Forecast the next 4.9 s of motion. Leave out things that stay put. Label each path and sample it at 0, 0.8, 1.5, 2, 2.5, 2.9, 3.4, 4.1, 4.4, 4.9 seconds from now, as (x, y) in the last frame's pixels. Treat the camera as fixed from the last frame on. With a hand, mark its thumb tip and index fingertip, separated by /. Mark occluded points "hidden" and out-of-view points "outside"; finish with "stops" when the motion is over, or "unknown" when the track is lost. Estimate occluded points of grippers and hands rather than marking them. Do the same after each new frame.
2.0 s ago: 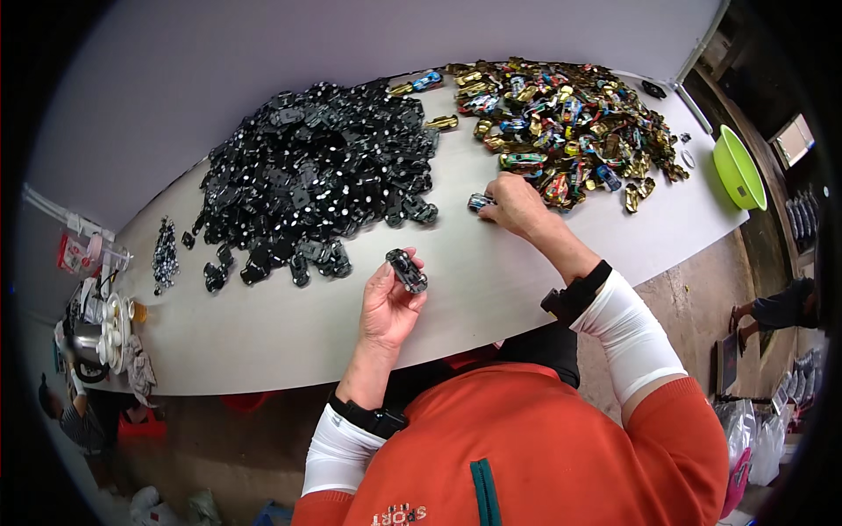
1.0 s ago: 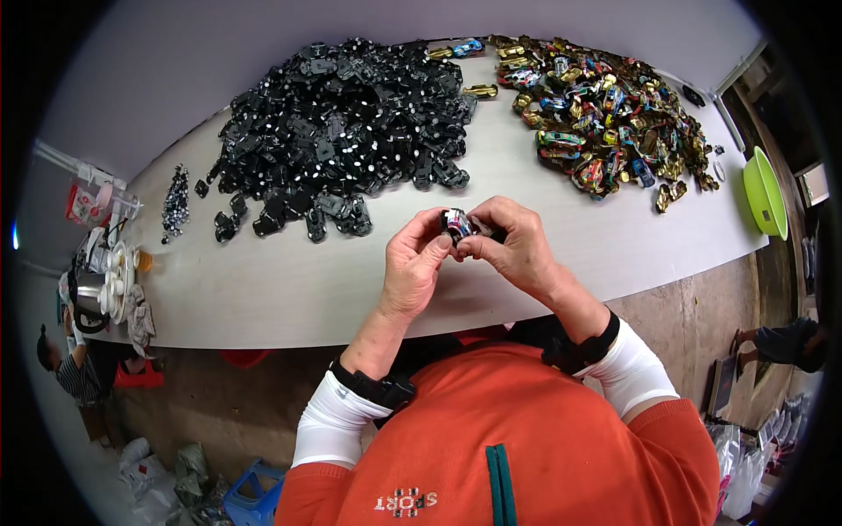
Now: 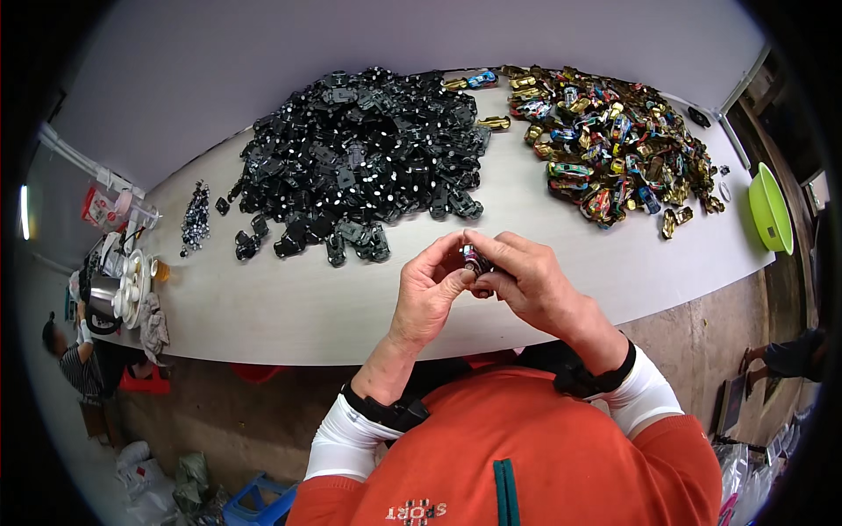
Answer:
black toy car chassis: (476, 266) (455, 267) (460, 268) (464, 263) (467, 276) (468, 286) (464, 285) (467, 367) hidden hidden
red and blue toy car shell: hidden hidden hidden hidden hidden hidden hidden hidden (573, 186) (529, 197)
small dark-handled pry tool: hidden (492, 281) hidden hidden (516, 277) (506, 292) (488, 282) hidden hidden hidden
left hand: (473, 270)/(475, 240) (448, 258)/(451, 253) (460, 260)/(455, 256) (467, 254)/(459, 251) (470, 269)/(474, 265) (474, 289)/(479, 280) (466, 288)/(472, 284) (472, 366)/(472, 365) (480, 361)/(481, 340) (439, 231)/(432, 222)
right hand: (480, 282)/(475, 236) (490, 274)/(480, 272) (487, 273)/(482, 275) (485, 269)/(482, 273) (506, 263)/(498, 266) (494, 281)/(490, 283) (486, 280)/(481, 287) (562, 241)/(561, 239) (579, 194)/(578, 186) (544, 193)/(545, 202)

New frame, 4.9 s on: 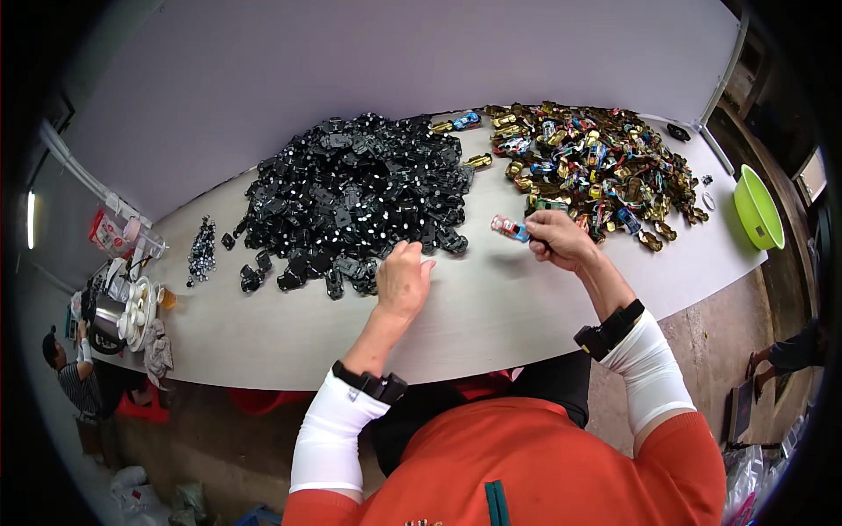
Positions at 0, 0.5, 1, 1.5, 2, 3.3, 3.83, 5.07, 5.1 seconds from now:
black toy car chassis: hidden (419, 248) (440, 284) (430, 283) (441, 284) (438, 289) (438, 291) (466, 301) (465, 301)
red and blue toy car shell: (510, 229) (502, 247) (504, 245) (497, 243) (487, 258) (499, 267) (466, 277) (458, 291) (457, 291)
left hand: (429, 265)/(422, 256) (400, 248)/(402, 251) (430, 286)/(431, 268) (411, 281)/(422, 265) (422, 283)/(431, 262) (421, 285)/(431, 269) (423, 286)/(433, 270) (458, 300)/(458, 275) (458, 301)/(459, 276)
right hand: (526, 223)/(527, 232) (506, 241)/(507, 232) (455, 284)/(455, 292) (503, 251)/(506, 241) (479, 278)/(485, 265) (496, 277)/(515, 272) (469, 289)/(465, 278) (474, 305)/(456, 277) (475, 306)/(457, 277)

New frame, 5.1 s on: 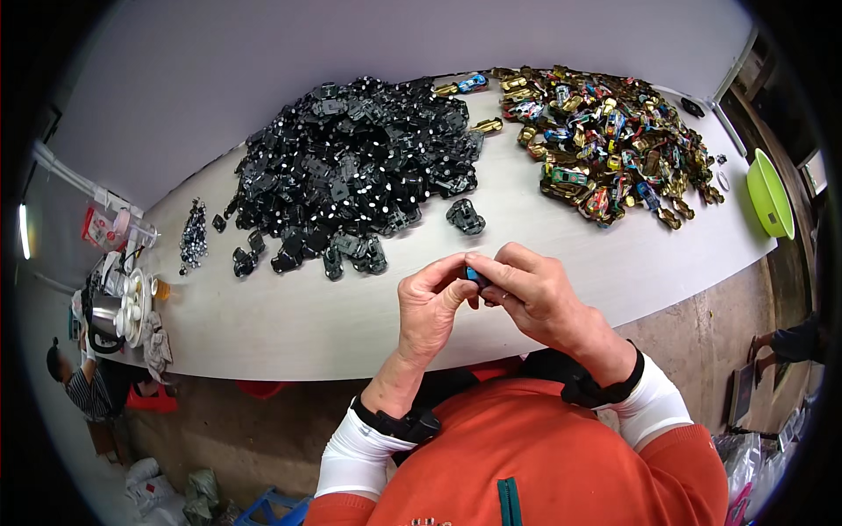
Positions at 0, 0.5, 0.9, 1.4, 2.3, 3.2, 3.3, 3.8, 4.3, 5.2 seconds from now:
black toy car chassis: (480, 284) (479, 290) (479, 302) (445, 275) (459, 280) (462, 271) (458, 268) (465, 275) (463, 275) (454, 289)
red and blue toy car shell: (474, 276) (472, 278) (473, 279) (461, 274) (480, 280) (444, 262) hidden hidden hidden hidden
small dark-handled pry tool: hidden hidden hidden hidden (487, 294) (487, 283) (487, 282) (491, 282) (494, 283) (504, 286)
left hand: (473, 284)/(472, 254) (469, 289)/(468, 256) (480, 282)/(475, 261) (438, 268)/(446, 267) (456, 269)/(456, 266) (464, 265)/(457, 259) (458, 261)/(453, 257) (467, 267)/(462, 265) (464, 265)/(459, 266) (464, 279)/(467, 277)
right hand: (491, 289)/(472, 259) (493, 290)/(470, 260) (485, 290)/(475, 249) (502, 263)/(493, 269) (489, 291)/(487, 290) (488, 279)/(485, 284) (492, 279)/(486, 281) (491, 279)/(489, 277) (495, 286)/(489, 282) (506, 281)/(501, 284)

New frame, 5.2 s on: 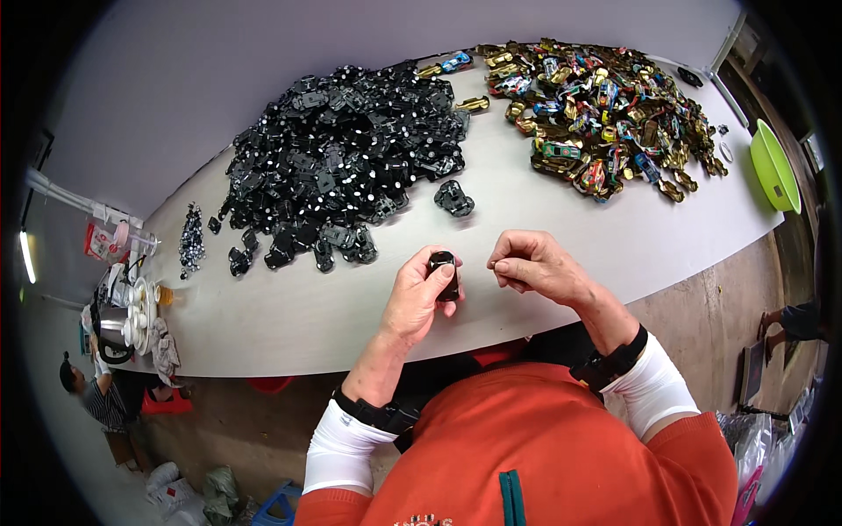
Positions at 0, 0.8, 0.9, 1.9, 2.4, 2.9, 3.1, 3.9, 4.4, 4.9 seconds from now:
black toy car chassis: (443, 275) (453, 282) (453, 282) (455, 279) (459, 281) (478, 374) hidden hidden hidden hidden
black toy car chassis: (458, 201) (458, 201) (458, 201) (458, 201) (458, 201) (458, 201) (458, 201) (467, 193) (475, 226) (459, 247)
small dark-handled pry tool: (495, 268) (477, 279) (476, 281) hidden hidden (536, 258) (540, 256) hidden hidden hidden
left hand: (452, 264)/(457, 262) (461, 282)/(467, 279) (460, 282)/(466, 279) (464, 280)/(467, 280) (466, 280)/(470, 280) (485, 374)/(484, 372) (482, 321)/(482, 325) (436, 323)/(446, 312) (467, 230)/(466, 211) (446, 248)/(451, 217)
right hand: (496, 263)/(492, 267) (477, 280)/(471, 281) (478, 282)/(472, 283) (470, 275)/(473, 281) (475, 275)/(477, 282) (531, 233)/(527, 237) (534, 232)/(530, 236) (470, 207)/(487, 190) (483, 250)/(488, 230) (557, 159)/(560, 147)

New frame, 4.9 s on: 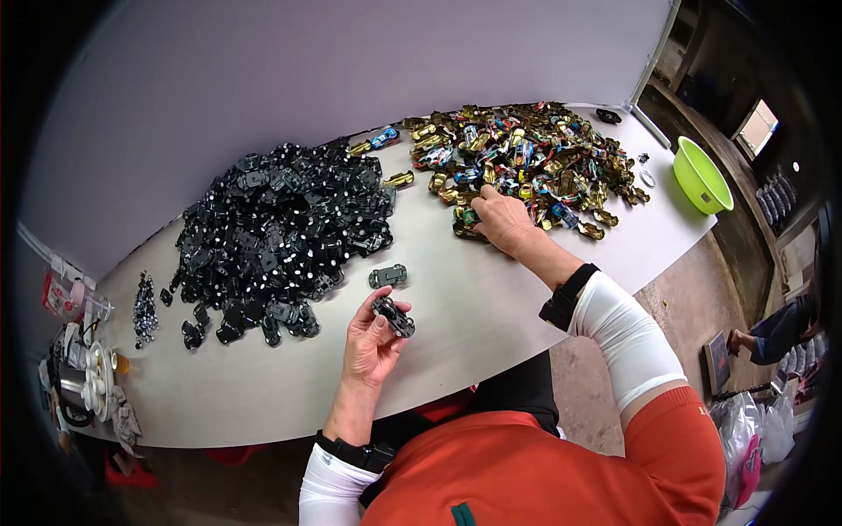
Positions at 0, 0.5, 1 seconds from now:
green and gold toy car shell: (471, 216) (473, 200) (427, 280)
right hand: (481, 222)/(483, 211) (475, 213)/(478, 213) (446, 279)/(451, 275)

